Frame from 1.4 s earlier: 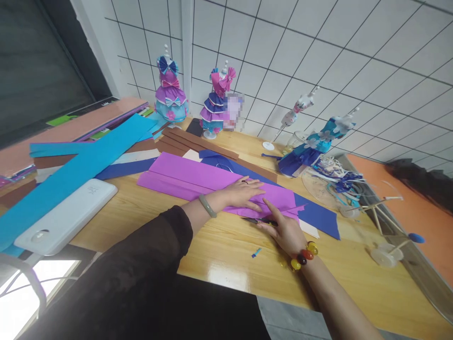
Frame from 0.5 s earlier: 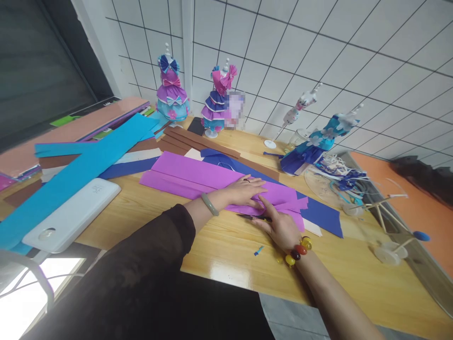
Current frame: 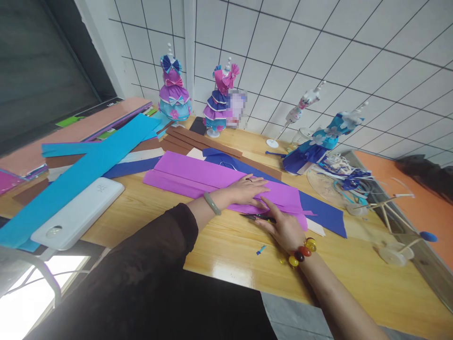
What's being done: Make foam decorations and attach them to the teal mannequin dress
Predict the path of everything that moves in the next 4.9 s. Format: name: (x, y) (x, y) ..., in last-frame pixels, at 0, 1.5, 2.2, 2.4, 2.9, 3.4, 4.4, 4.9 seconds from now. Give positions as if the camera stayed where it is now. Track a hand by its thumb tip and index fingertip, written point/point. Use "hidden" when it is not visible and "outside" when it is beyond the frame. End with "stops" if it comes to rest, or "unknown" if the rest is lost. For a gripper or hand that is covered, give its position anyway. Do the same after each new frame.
yellow and black thread snips: (259, 217) (256, 219) (307, 199) (303, 199) (340, 201) (306, 226) (303, 230) (293, 226)
wide purple foam sheet: (222, 185) (222, 185) (223, 185) (223, 184) (257, 194) stops
left hand: (264, 208)/(270, 193) (264, 206)/(270, 192) (268, 207)/(272, 192) (270, 206)/(274, 192) (275, 205)/(273, 196) (271, 213)/(265, 204) (274, 209)/(266, 204) (274, 207)/(267, 205)
right hand: (258, 220)/(261, 198) (256, 223)/(260, 199) (299, 206)/(307, 219) (295, 206)/(305, 216) (334, 205)/(338, 212) (311, 233)/(309, 233) (307, 236)/(305, 232) (296, 230)/(296, 227)

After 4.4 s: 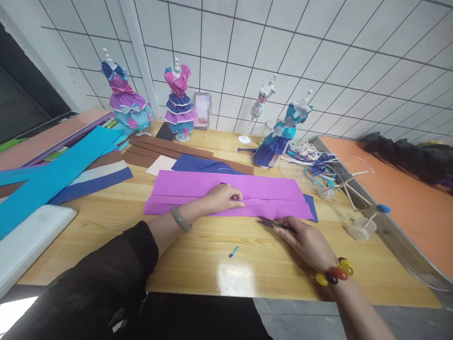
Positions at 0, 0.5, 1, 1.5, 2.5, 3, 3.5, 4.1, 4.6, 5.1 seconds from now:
yellow and black thread snips: (275, 224) (265, 222) (258, 220) (257, 220) (252, 217) (251, 216) (250, 216) (245, 217) (245, 218) (240, 218)
left hand: (245, 207)/(239, 203) (244, 206)/(240, 204) (244, 208)/(241, 204) (244, 213)/(242, 203) (243, 205)/(240, 203) (244, 205)/(240, 203) (244, 206)/(240, 203) (243, 206)/(240, 203) (236, 209)/(232, 202) (226, 211)/(226, 206)
right hand: (278, 229)/(277, 225) (267, 226)/(269, 222) (258, 224)/(261, 218) (256, 224)/(259, 218) (252, 221)/(255, 214) (251, 222)/(254, 216) (250, 222)/(252, 215) (245, 223)/(249, 216) (246, 223)/(249, 216) (240, 222)/(243, 216)

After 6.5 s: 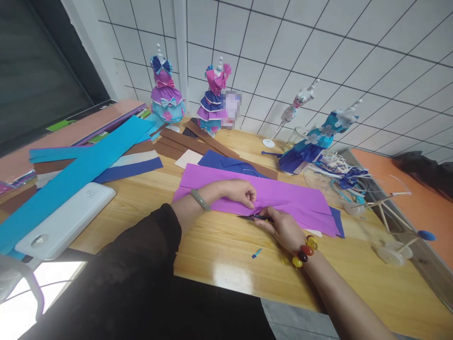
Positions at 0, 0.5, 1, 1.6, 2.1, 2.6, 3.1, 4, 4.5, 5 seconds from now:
yellow and black thread snips: (256, 217) (256, 219) (253, 218) (250, 217) (251, 218) (246, 217) (244, 216) (238, 214) stops
left hand: (253, 210)/(251, 205) (253, 209)/(253, 205) (228, 205)/(231, 200) (228, 206)/(231, 200) (228, 207)/(233, 201) (228, 206)/(231, 202) (229, 205)/(231, 201) (229, 206)/(231, 201) (229, 206)/(231, 201) (220, 203)/(222, 197)
right hand: (256, 221)/(259, 219) (256, 223)/(260, 221) (253, 222)/(257, 218) (250, 221)/(254, 218) (251, 223)/(255, 221) (245, 221)/(250, 216) (243, 220)/(248, 216) (237, 217)/(242, 213) stops

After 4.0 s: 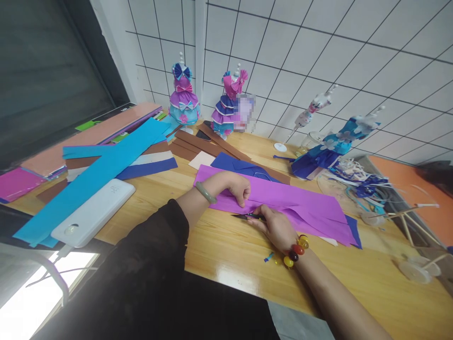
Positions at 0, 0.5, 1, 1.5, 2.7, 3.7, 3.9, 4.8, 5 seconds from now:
yellow and black thread snips: (251, 216) (251, 216) (251, 218) (244, 216) (241, 214) (239, 213) (238, 215) (234, 214) (233, 212)
left hand: (242, 207)/(243, 203) (242, 207)/(243, 203) (233, 204)/(234, 199) (232, 207)/(236, 200) (233, 207)/(236, 199) (233, 206)/(236, 200) (233, 206)/(238, 199) (213, 206)/(213, 204) (212, 205)/(214, 205)
right hand: (249, 219)/(254, 216) (250, 220)/(255, 217) (249, 222)/(255, 218) (244, 220)/(249, 215) (239, 219)/(244, 215) (237, 216)/(243, 215) (236, 219)/(242, 216) (232, 218)/(239, 214) (230, 216)/(237, 213)

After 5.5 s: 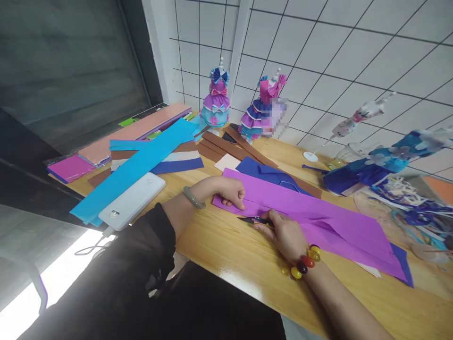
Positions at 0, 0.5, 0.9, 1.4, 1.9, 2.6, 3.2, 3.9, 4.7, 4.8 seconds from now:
yellow and black thread snips: (257, 220) (255, 219) (255, 219) (248, 218) (247, 217) (244, 214) (239, 215) (234, 214) (228, 212) (228, 212)
left hand: (244, 211)/(236, 205) (245, 212)/(236, 205) (246, 212)/(236, 205) (246, 212)/(236, 205) (245, 212)/(235, 204) (243, 212)/(236, 205) (242, 212)/(236, 205) (238, 209)/(235, 206) (234, 204)/(235, 207) (235, 204)/(236, 207)
right hand: (256, 224)/(262, 220) (253, 223)/(258, 219) (253, 223)/(258, 220) (247, 221)/(253, 217) (246, 221)/(252, 217) (243, 219)/(248, 217) (237, 218)/(244, 215) (233, 218)/(240, 214) (227, 216)/(236, 213) (226, 216)/(236, 213)

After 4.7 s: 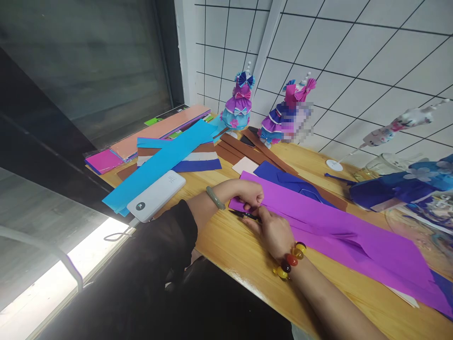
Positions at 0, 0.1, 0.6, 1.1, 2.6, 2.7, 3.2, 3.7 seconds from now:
yellow and black thread snips: (246, 215) (246, 215) (243, 214) (259, 244) (328, 275) stops
narrow purple foam strip: hidden hidden hidden (313, 233) (327, 237) (326, 238) (322, 245) (329, 225)
left hand: (252, 208)/(253, 210) (253, 208)/(253, 211) (252, 207)/(251, 210) (262, 216)/(253, 209) (283, 225)/(275, 216) (286, 225)/(277, 218) (274, 192)/(274, 182) (280, 180)/(278, 182)
right hand: (245, 219)/(254, 217) (244, 219)/(254, 217) (242, 218)/(250, 215) (257, 249)/(263, 244) (433, 276)/(422, 258) (424, 277)/(414, 260) (352, 265)/(335, 234) (348, 240)/(342, 244)

